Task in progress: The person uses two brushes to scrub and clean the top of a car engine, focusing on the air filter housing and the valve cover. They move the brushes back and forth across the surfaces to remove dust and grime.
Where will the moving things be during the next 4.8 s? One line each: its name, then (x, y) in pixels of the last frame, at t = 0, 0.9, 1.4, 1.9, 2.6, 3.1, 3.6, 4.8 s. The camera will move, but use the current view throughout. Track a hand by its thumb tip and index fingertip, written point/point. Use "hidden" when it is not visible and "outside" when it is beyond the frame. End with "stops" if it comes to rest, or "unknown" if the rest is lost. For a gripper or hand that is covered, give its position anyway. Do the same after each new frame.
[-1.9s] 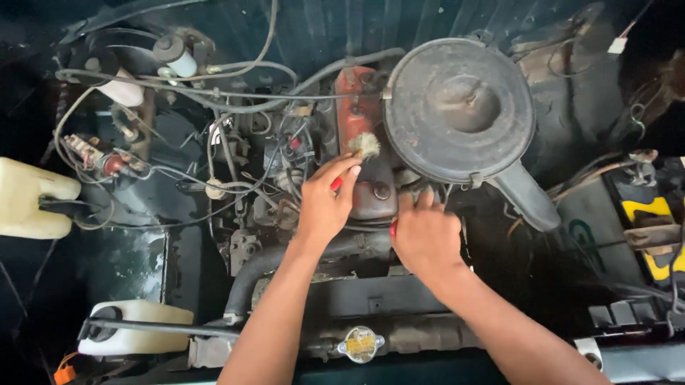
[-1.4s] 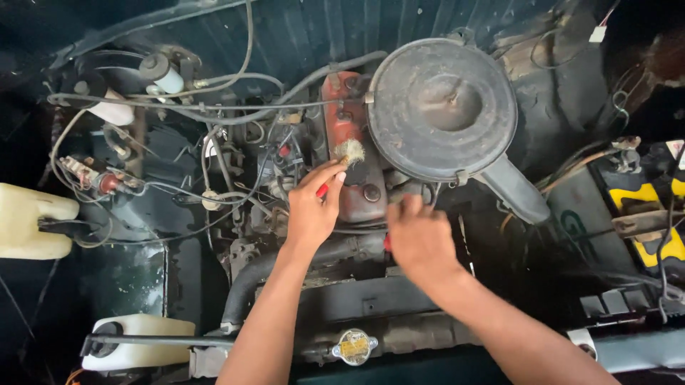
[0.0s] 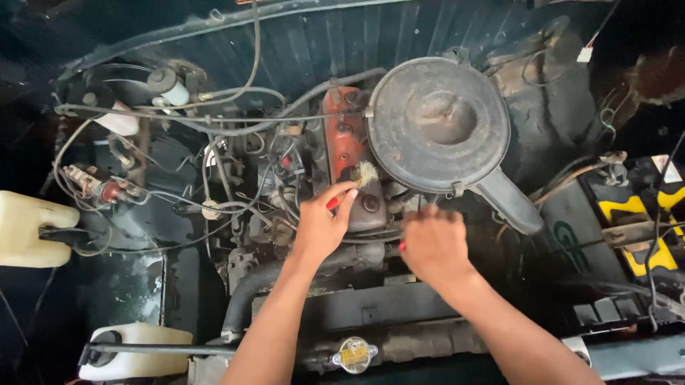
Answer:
red-handled brush with white bristles: (350, 186) (353, 175) (347, 172) (349, 172) (346, 170) (336, 166) (333, 165) (349, 173)
red-handled brush with black bristles: (405, 240) (401, 217) (402, 213) (429, 214) (411, 203) (391, 192) (381, 169) (448, 173)
left hand: (353, 195)/(357, 190) (354, 187)/(361, 173) (348, 186)/(354, 171) (350, 185)/(356, 171) (346, 184)/(352, 170) (338, 179)/(343, 164) (336, 176)/(340, 163) (352, 185)/(358, 170)
right hand: (410, 241)/(416, 229) (402, 226)/(398, 222) (402, 225)/(402, 224) (426, 222)/(430, 215) (406, 209)/(402, 213) (388, 197)/(386, 202) (379, 168)/(385, 175) (432, 177)/(420, 183)

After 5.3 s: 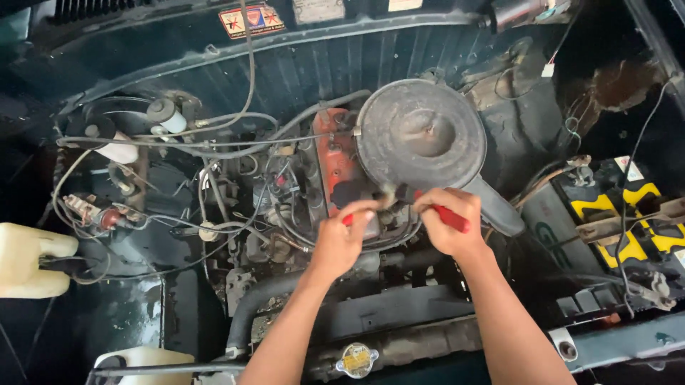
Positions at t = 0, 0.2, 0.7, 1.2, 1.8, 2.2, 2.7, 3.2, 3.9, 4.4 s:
red-handled brush with white bristles: (369, 205) (335, 185) (345, 187) (343, 189) (346, 182) (373, 145) (378, 188) (370, 135) (358, 151) (364, 166)
red-handled brush with black bristles: (431, 205) (430, 194) (403, 212) (411, 201) (428, 201) (428, 203) (425, 201) (423, 201) (444, 197) (441, 199)
left hand: (367, 218)/(376, 209) (334, 200)/(340, 185) (344, 205)/(350, 190) (343, 205)/(352, 190) (342, 196)/(353, 182) (372, 165)/(382, 149) (369, 208)/(385, 197) (365, 155)/(373, 152) (359, 165)/(364, 163) (365, 180)/(369, 174)
right hand: (431, 208)/(416, 213) (430, 198)/(416, 202) (402, 209)/(393, 219) (412, 200)/(402, 201) (424, 190)/(420, 205) (419, 190)/(418, 205) (418, 191)/(418, 205) (418, 190)/(415, 202) (441, 179)/(423, 197) (436, 183)/(421, 201)

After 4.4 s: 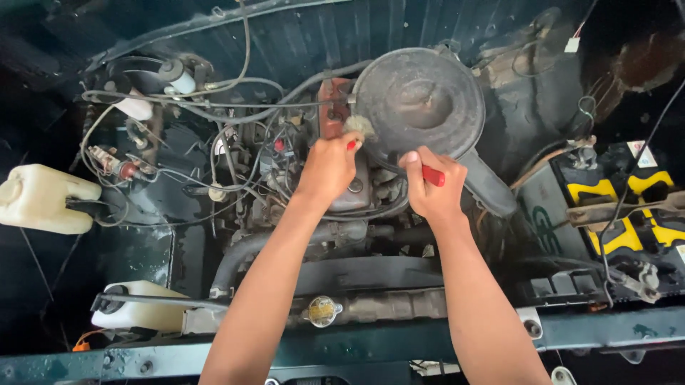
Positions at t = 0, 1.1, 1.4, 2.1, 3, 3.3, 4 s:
red-handled brush with white bristles: (355, 134) (348, 127) (343, 143) (330, 145) (335, 151) stops
red-handled brush with black bristles: (421, 168) (418, 169) (413, 166) (402, 173) (422, 167) (389, 163) (393, 164)
left hand: (355, 148)/(361, 143) (347, 138)/(351, 136) (346, 161)/(350, 156) (332, 154)/(335, 147) (343, 161)/(340, 152) stops
right hand: (414, 150)/(403, 169) (415, 151)/(400, 170) (411, 152)/(401, 164) (394, 159)/(388, 173) (416, 142)/(404, 174) (372, 149)/(372, 165) (377, 148)/(385, 175)

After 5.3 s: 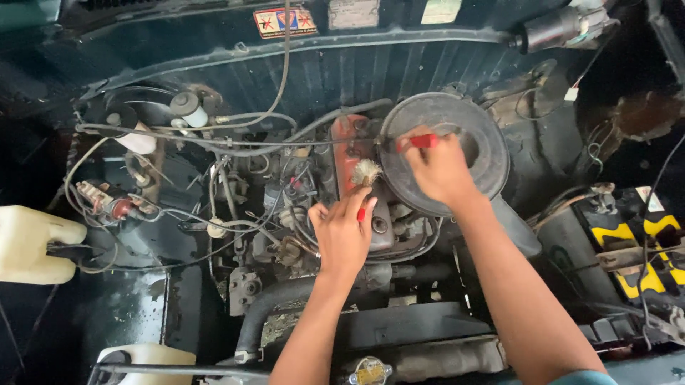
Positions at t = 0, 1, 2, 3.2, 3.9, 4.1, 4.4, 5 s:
red-handled brush with white bristles: (364, 190) (370, 194) (373, 194) (375, 194) (377, 194) (377, 195) (378, 194) (388, 195)
red-handled brush with black bristles: (408, 143) (499, 192) (463, 193) (470, 190) (463, 196) (481, 186) (434, 196) (433, 206)
left hand: (377, 200)/(368, 193) (380, 206)/(375, 196) (380, 206)/(381, 196) (381, 206)/(381, 196) (383, 207)/(382, 197) (382, 208)/(382, 197) (385, 206)/(385, 196) (392, 208)/(395, 198)
right hand: (407, 144)/(402, 154) (499, 194)/(492, 195) (462, 192)/(456, 190) (472, 187)/(463, 191) (461, 189)/(448, 199) (478, 183)/(469, 190) (429, 194)/(422, 197) (430, 206)/(420, 211)

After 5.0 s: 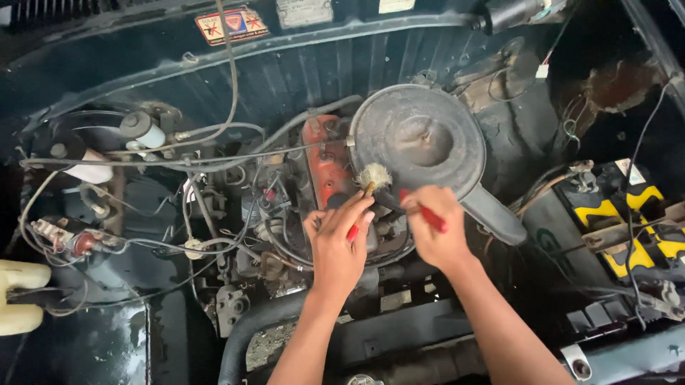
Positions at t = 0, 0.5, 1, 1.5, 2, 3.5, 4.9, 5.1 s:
red-handled brush with white bristles: (365, 199) (353, 193) (358, 195) (363, 198) (369, 200) (360, 199) (373, 201) (392, 211)
red-handled brush with black bristles: (414, 204) (460, 193) (471, 186) (457, 188) (439, 190) (440, 193) (449, 176) (448, 168)
left hand: (371, 213)/(373, 201) (361, 209)/(364, 195) (364, 210)/(366, 197) (367, 215)/(376, 207) (369, 220)/(382, 216) (357, 217)/(367, 203) (369, 222)/(381, 208) (387, 229)/(399, 217)
right hand: (411, 204)/(402, 211) (459, 196)/(443, 199) (469, 184)/(457, 191) (459, 184)/(442, 192) (443, 183)/(428, 192) (440, 190)/(429, 198) (447, 177)/(448, 172) (444, 177)/(445, 170)

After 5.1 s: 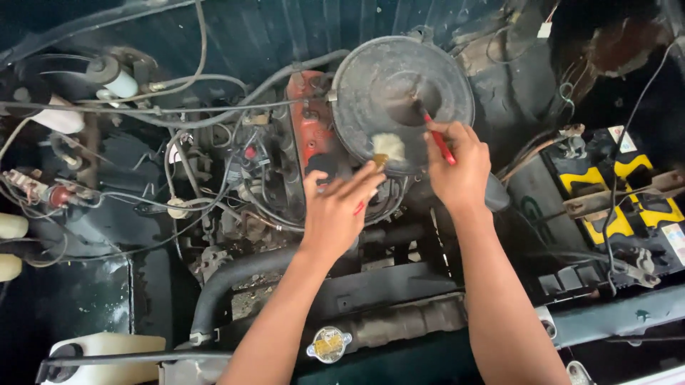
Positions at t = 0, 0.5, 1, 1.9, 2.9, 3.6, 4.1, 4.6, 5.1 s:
red-handled brush with white bristles: (374, 173) (361, 166) (362, 166) (363, 166) (363, 164) (284, 140) (260, 157) (219, 194) (236, 180)
red-handled brush with black bristles: (433, 129) (412, 81) (411, 70) (421, 70) (423, 111) (358, 189) (341, 199) (332, 209) (314, 180)
left hand: (368, 191)/(380, 179) (355, 184)/(367, 171) (355, 186)/(368, 171) (354, 187)/(369, 171) (360, 183)/(368, 172) (287, 152)/(292, 143) (255, 149)/(272, 159) (220, 197)/(222, 197) (260, 180)/(257, 177)
right hand: (429, 139)/(430, 132) (400, 72)/(415, 98) (401, 61)/(419, 91) (405, 64)/(422, 107) (410, 109)/(422, 119) (349, 187)/(345, 187) (333, 205)/(353, 222) (327, 212)/(327, 211) (304, 188)/(300, 178)

